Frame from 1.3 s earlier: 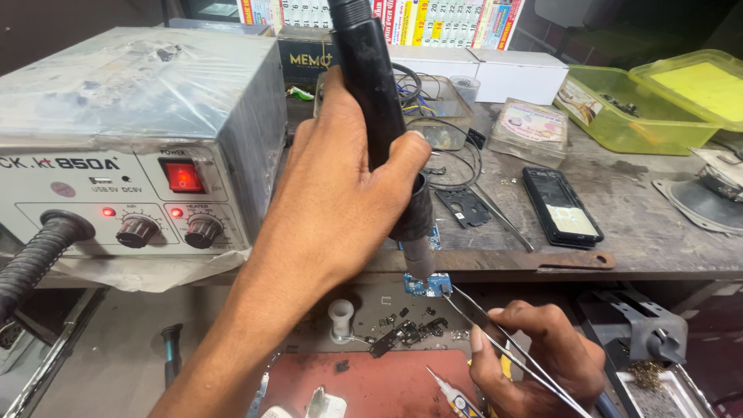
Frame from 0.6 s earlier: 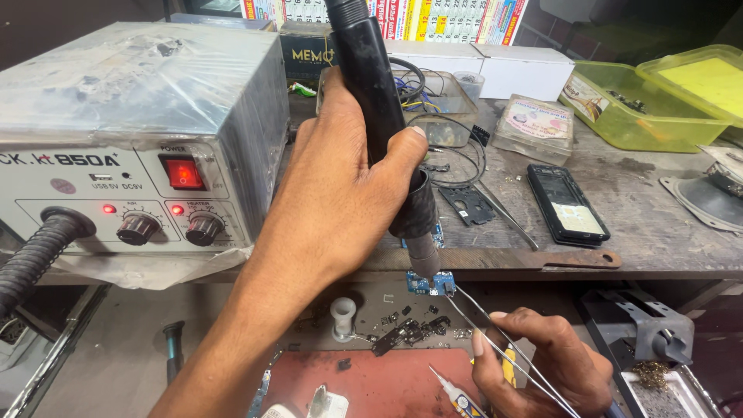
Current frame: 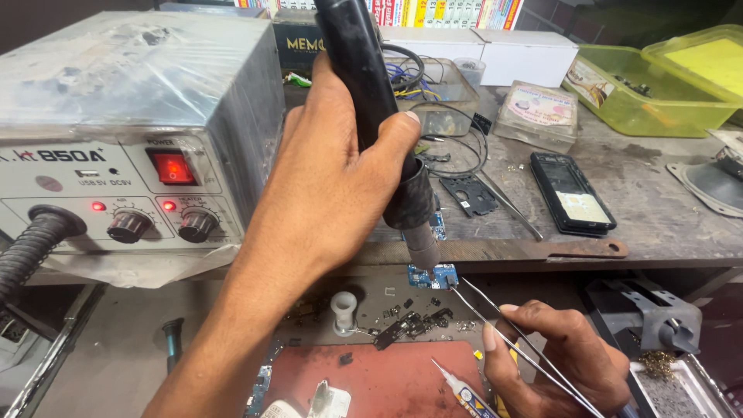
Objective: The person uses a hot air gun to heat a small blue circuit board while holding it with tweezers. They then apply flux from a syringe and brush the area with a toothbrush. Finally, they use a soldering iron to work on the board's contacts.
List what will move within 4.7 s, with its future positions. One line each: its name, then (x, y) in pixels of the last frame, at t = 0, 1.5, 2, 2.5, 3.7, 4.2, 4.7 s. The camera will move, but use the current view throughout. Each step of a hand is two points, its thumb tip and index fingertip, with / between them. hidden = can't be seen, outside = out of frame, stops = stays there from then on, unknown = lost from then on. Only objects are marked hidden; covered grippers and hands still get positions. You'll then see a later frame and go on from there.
long metal tweezers: (526, 349) (532, 343) (533, 346) (533, 346) (561, 333) stops
right hand: (491, 331)/(515, 311) (510, 349)/(519, 311) (520, 350)/(537, 320) (513, 345)/(539, 315) (524, 322)/(548, 309) stops

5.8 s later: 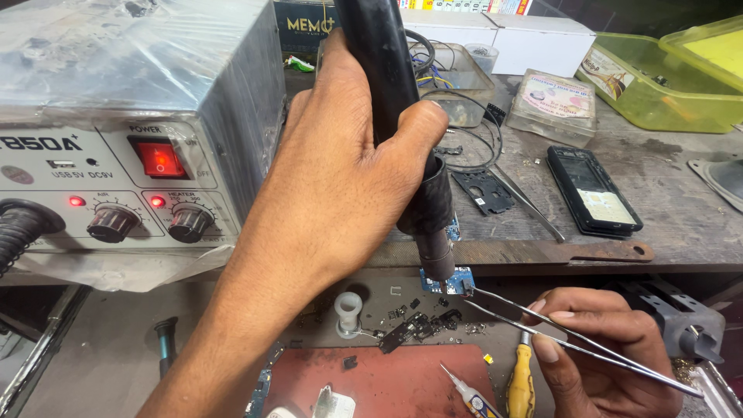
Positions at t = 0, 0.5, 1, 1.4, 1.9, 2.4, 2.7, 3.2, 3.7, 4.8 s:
black hot air gun: (394, 103) (397, 104) (410, 107) (402, 105) stops
long metal tweezers: (580, 341) (573, 343) (571, 341) (568, 340) (565, 338) stops
left hand: (434, 103)/(400, 49) (433, 108)/(399, 55) (445, 116)/(413, 66) (438, 109)/(404, 60) (436, 112)/(404, 68) (433, 107)/(400, 55) (435, 108)/(404, 64) (436, 112)/(402, 62) (433, 113)/(400, 67) (431, 108)/(398, 55)
right hand: (540, 330)/(566, 316) (534, 333)/(559, 317) (530, 333)/(552, 317) (529, 329)/(551, 315) (524, 327)/(547, 313) stops

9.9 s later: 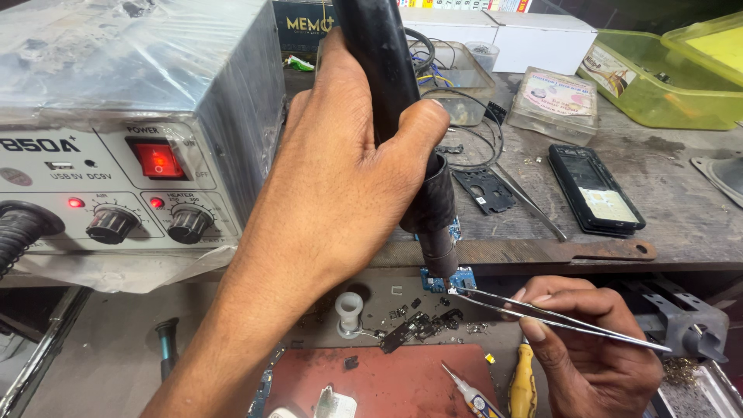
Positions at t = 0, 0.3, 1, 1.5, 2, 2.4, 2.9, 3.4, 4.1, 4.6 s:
black hot air gun: (395, 102) (395, 102) (396, 103) (403, 105) (406, 106) stops
left hand: (431, 106)/(392, 55) (432, 108)/(392, 57) (434, 106)/(397, 52) (438, 108)/(408, 49) (438, 115)/(405, 60) (447, 113)/(420, 67) (450, 113)/(416, 76) (445, 113)/(413, 75) (446, 117)/(409, 70) (449, 114)/(410, 68)

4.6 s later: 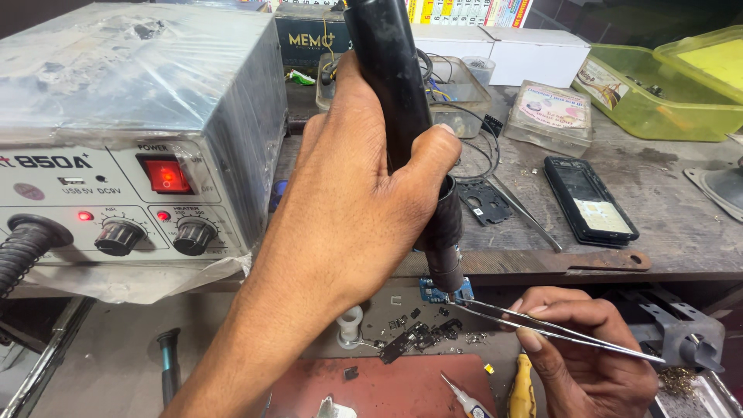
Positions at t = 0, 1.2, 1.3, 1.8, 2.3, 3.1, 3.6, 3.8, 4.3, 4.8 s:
left hand: (446, 130)/(409, 86) (438, 129)/(402, 87) (436, 129)/(401, 88) (436, 127)/(398, 86) (431, 126)/(390, 83) (437, 126)/(398, 85) (437, 127)/(402, 81) (437, 126)/(401, 86) (435, 125)/(401, 77) (432, 121)/(394, 75)

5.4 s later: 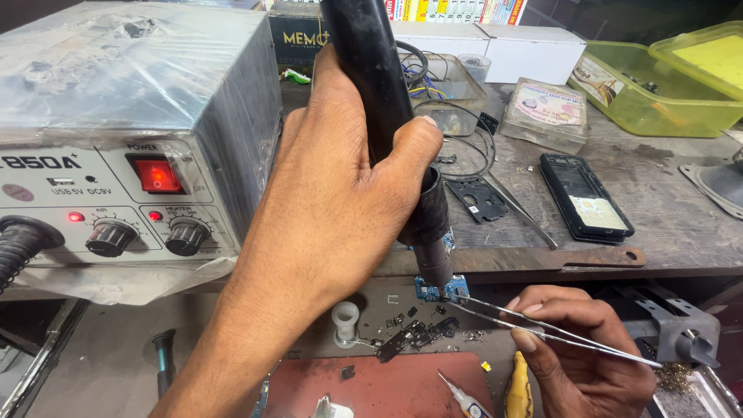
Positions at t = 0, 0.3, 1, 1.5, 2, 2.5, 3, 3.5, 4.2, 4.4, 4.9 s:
long metal tweezers: (556, 331) (555, 335) (555, 340) (555, 342) (556, 343) (556, 343) (556, 346) (556, 346) (553, 350) (552, 350) (555, 356)
left hand: (423, 123)/(387, 73) (426, 120)/(388, 70) (423, 125)/(386, 79) (426, 119)/(384, 72) (427, 123)/(386, 76) (432, 120)/(391, 78) (437, 123)/(393, 80) (438, 123)/(397, 78) (437, 123)/(395, 86) stops

